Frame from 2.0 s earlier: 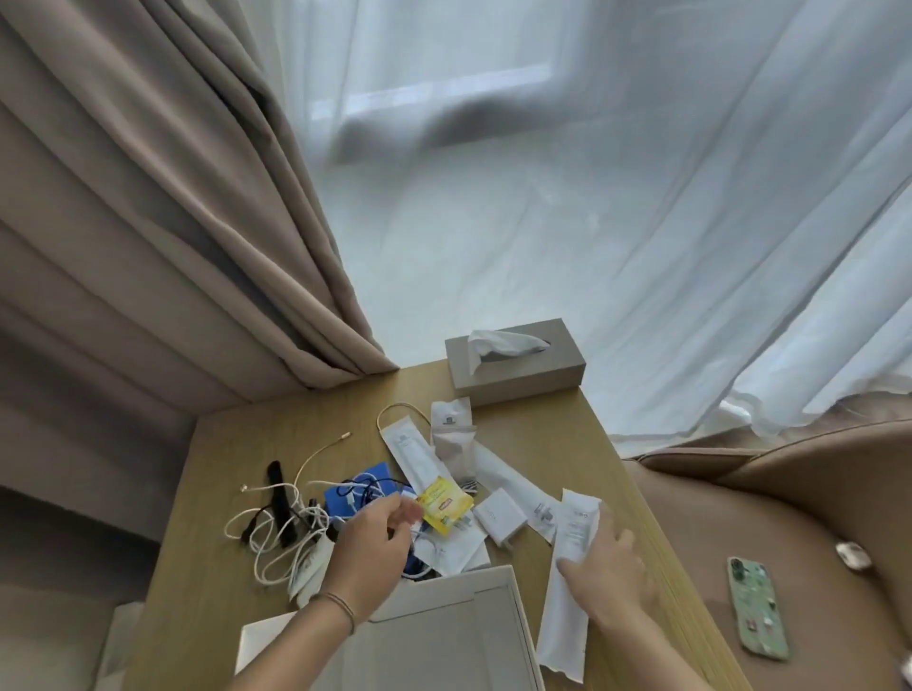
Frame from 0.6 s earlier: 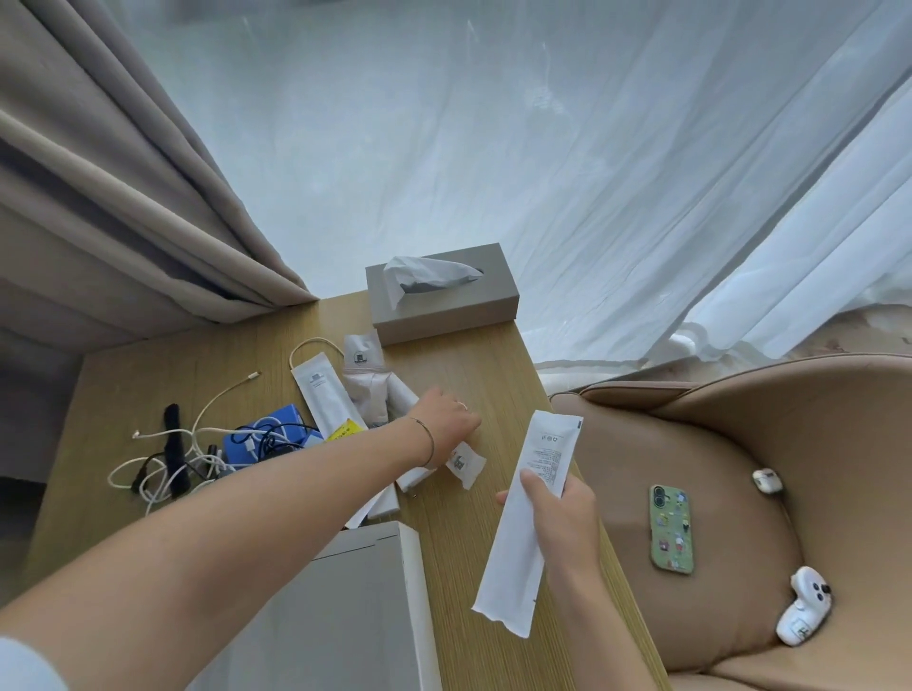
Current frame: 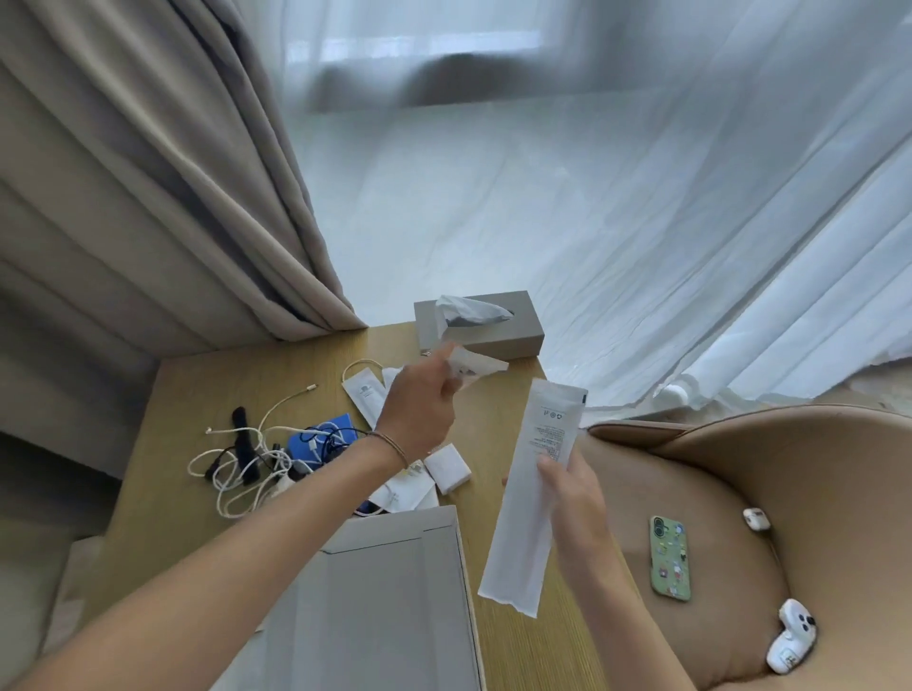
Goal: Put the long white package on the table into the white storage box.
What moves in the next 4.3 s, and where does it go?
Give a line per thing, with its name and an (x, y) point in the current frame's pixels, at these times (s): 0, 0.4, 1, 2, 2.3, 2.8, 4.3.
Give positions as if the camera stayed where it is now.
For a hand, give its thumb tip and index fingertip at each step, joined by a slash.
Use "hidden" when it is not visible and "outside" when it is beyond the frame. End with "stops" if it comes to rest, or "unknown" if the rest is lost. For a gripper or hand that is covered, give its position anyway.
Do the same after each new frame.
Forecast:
long white package: (532, 496) (423, 524) (377, 619) hidden hidden (358, 658) (358, 658)
long white package with logo: (467, 365) (297, 453) (113, 604) (322, 615) (374, 626) (389, 630) (389, 624)
left hand: (449, 379)/(460, 355) (298, 463)/(281, 433) (95, 629)/(64, 596) (307, 601)/(301, 590) (360, 611)/(359, 591) (375, 626)/(353, 559) (321, 446)/(337, 439)
right hand: (537, 458)/(518, 451) (408, 527)/(388, 519) (358, 628)/(355, 606) (389, 566)/(381, 582) (403, 574)/(395, 589) (398, 545)/(384, 556) (379, 391)/(378, 393)

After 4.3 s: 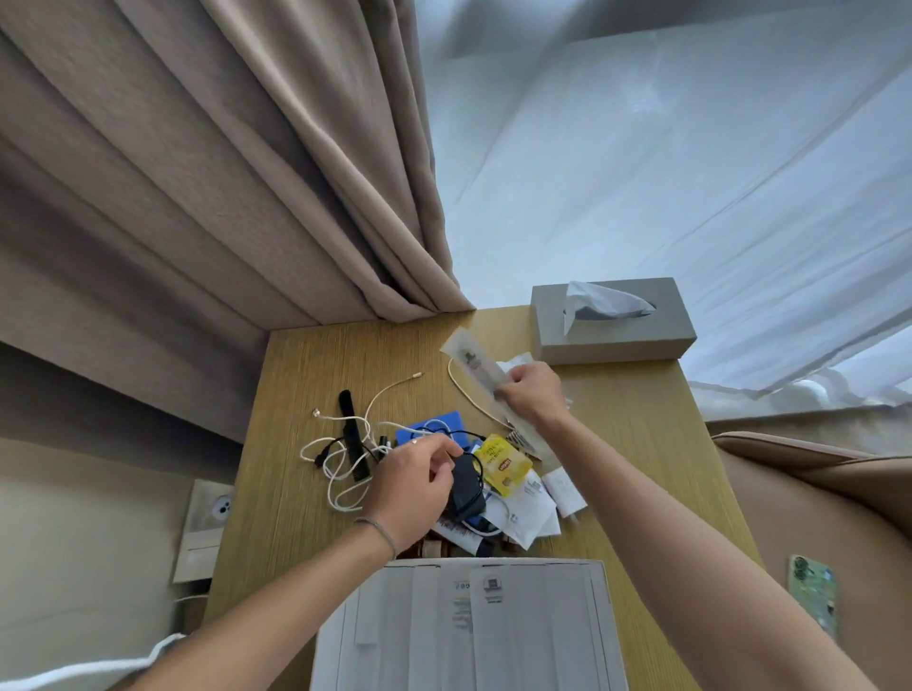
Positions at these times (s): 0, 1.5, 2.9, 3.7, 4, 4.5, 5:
long white package with logo: (493, 385) (604, 445) (537, 669) (542, 671) (537, 671) (530, 626) (530, 626)
pale pink packet with striped edge: hidden (536, 406) (394, 644) (450, 670) (463, 674) outside outside
left hand: (443, 464)/(460, 458) (566, 411)/(532, 382) (409, 660)/(389, 631) outside/(438, 659) outside/(446, 647) outside outside/(522, 657)
right hand: (498, 396)/(497, 398) (611, 429)/(598, 429) (547, 667)/(546, 686) (552, 661)/(540, 658) outside (555, 684)/(546, 675) (588, 570)/(568, 569)

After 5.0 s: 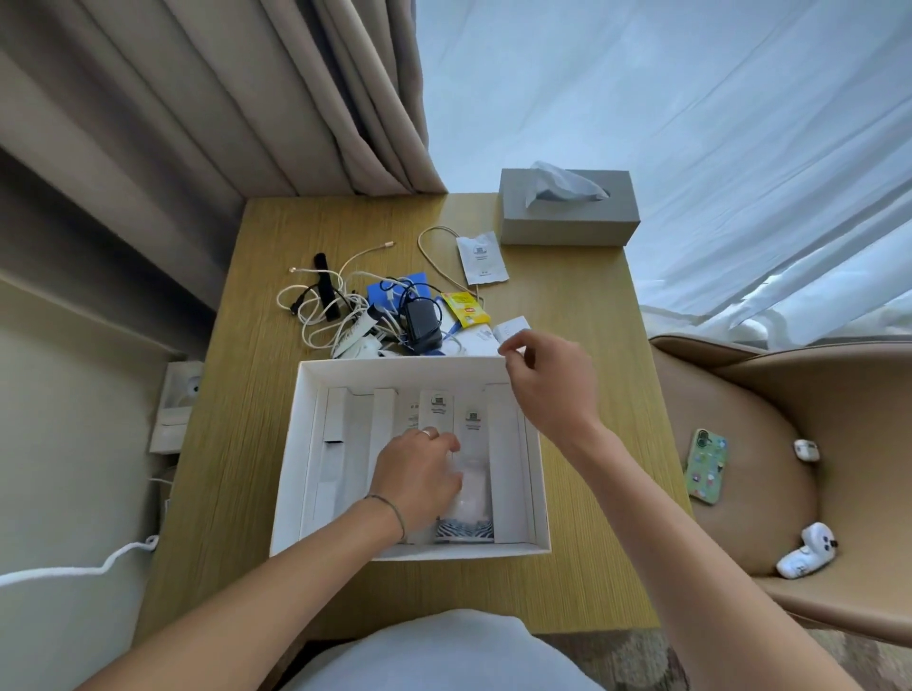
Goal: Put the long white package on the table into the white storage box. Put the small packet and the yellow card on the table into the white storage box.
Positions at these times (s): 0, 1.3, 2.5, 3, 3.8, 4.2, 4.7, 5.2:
yellow tea sachet: (466, 309) (467, 282) (517, 253) (510, 256) (497, 352) (482, 400) (417, 490) (409, 508)
small white packet: (482, 258) (482, 258) (491, 257) (473, 239) (448, 414) (450, 428) stops
left hand: (460, 463)/(460, 440) (421, 269)/(435, 268) (481, 253)/(481, 234) (468, 233)/(449, 226) (434, 409)/(434, 403) (449, 423)/(432, 405) (391, 396)/(392, 397) (387, 404)/(394, 404)
right hand: (516, 351)/(501, 353) (481, 299)/(473, 298) (511, 247)/(503, 255) (524, 244)/(494, 261) (506, 332)/(489, 355) (487, 388)/(478, 399) (436, 475)/(437, 489) (422, 480)/(437, 484)

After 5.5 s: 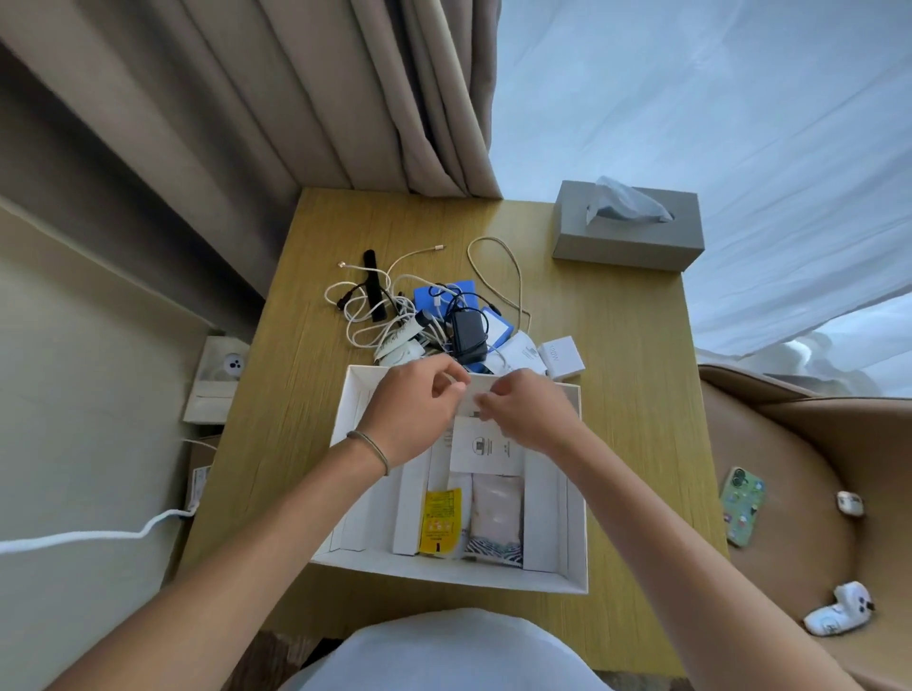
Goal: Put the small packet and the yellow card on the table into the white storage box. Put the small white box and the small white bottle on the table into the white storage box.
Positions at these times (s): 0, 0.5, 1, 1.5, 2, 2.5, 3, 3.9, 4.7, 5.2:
small white packet: (516, 355) (516, 355) (510, 362) (570, 316) (615, 339) (636, 337) (545, 392) (455, 436) stops
small white block: hidden hidden hidden hidden (539, 375) (524, 342) (503, 295) (404, 456) (402, 490) (400, 511)
left hand: (456, 382)/(466, 384) (455, 338)/(465, 340) (456, 347)/(464, 349) (510, 335)/(516, 341) (536, 378)/(539, 362) (561, 347)/(561, 337) (497, 284)/(519, 281) (409, 473)/(423, 424) (374, 523)/(402, 494) (403, 500)/(404, 494)
right hand: (482, 394)/(490, 420) (530, 353)/(510, 343) (528, 368)/(517, 342) (572, 318)/(586, 315) (603, 345)/(618, 327) (632, 332)/(634, 323) (557, 376)/(544, 373) (465, 440)/(482, 453) (489, 437)/(484, 445) (511, 379)/(501, 385)

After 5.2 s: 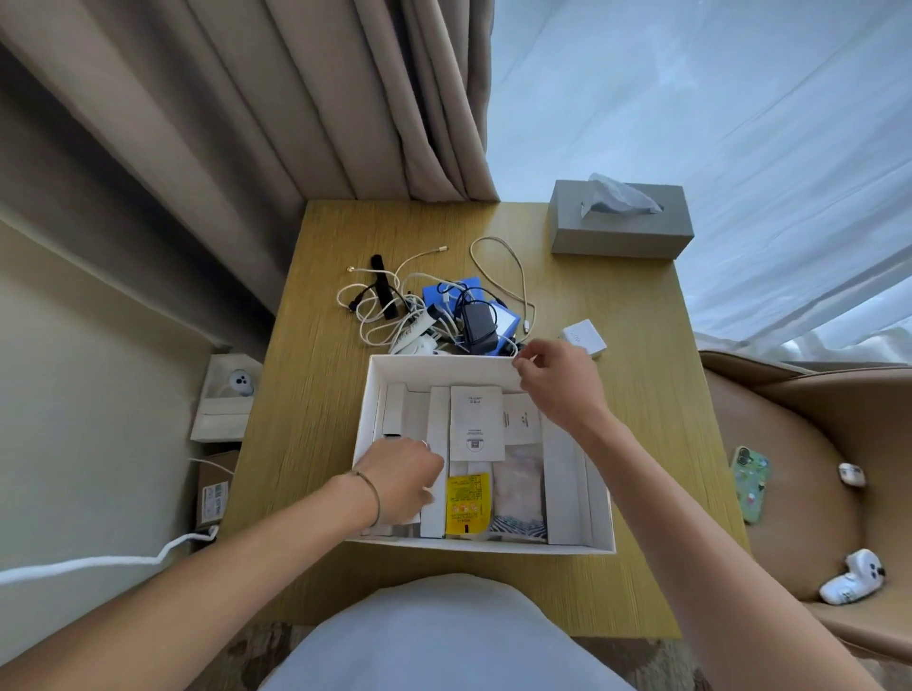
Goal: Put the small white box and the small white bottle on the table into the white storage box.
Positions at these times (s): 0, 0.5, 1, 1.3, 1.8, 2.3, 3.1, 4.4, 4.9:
small white block: (425, 496) (409, 507) stops
square white charger box: (584, 338) (573, 344) (569, 335) (575, 331) (570, 305) (487, 382) (412, 453) hidden hidden
cream tube with black cap: (413, 331) hidden hidden hidden (425, 317) (401, 299) (328, 360) (459, 489) (456, 495)
left hand: (429, 482)/(429, 477) (468, 341)/(467, 344) (415, 316)/(420, 321) (416, 310)/(424, 310) (437, 310)/(430, 302) (412, 297)/(403, 288) (331, 346)/(320, 341) (475, 451)/(459, 448) (460, 415)/(459, 414)
right hand: (526, 358)/(516, 366) (583, 323)/(572, 318) (573, 338)/(587, 324) (565, 325)/(581, 316) (574, 291)/(551, 289) (488, 358)/(476, 371) (407, 440)/(418, 446) (514, 422)/(501, 421) (508, 403)/(494, 403)

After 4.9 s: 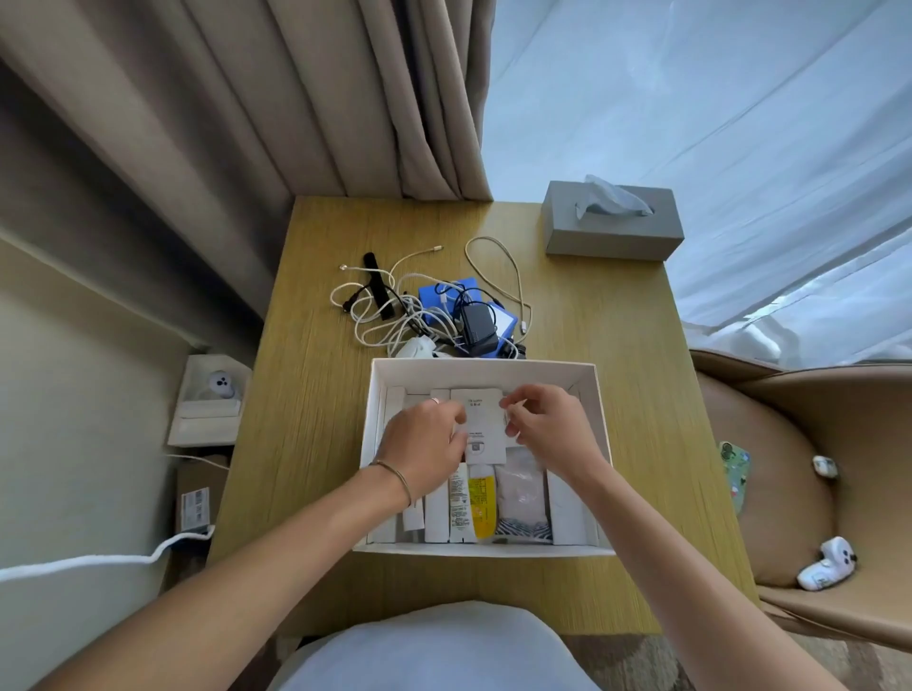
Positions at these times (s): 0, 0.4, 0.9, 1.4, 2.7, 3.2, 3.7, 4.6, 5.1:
small white bottle with blue label: (416, 349) (416, 349) (422, 343) (407, 336) (350, 332) (348, 381) (318, 372) (314, 344) (352, 344)
short white tube with black cap: hidden hidden (445, 348) (435, 354) (434, 311) hidden hidden (396, 324) (452, 321)
left hand: (466, 419)/(464, 418) (410, 333)/(416, 332) (424, 348)/(417, 335) (418, 355)/(406, 334) (357, 311)/(362, 342) (348, 353)/(357, 386) (349, 370)/(337, 364) (342, 342)/(333, 337) (361, 318)/(368, 334)
right hand: (514, 406)/(500, 406) (484, 330)/(470, 333) (468, 323)/(451, 331) (453, 341)/(449, 343) (447, 285)/(448, 291) (456, 328)/(448, 338) (424, 352)/(407, 358) (396, 329)/(404, 326) (439, 306)/(447, 321)

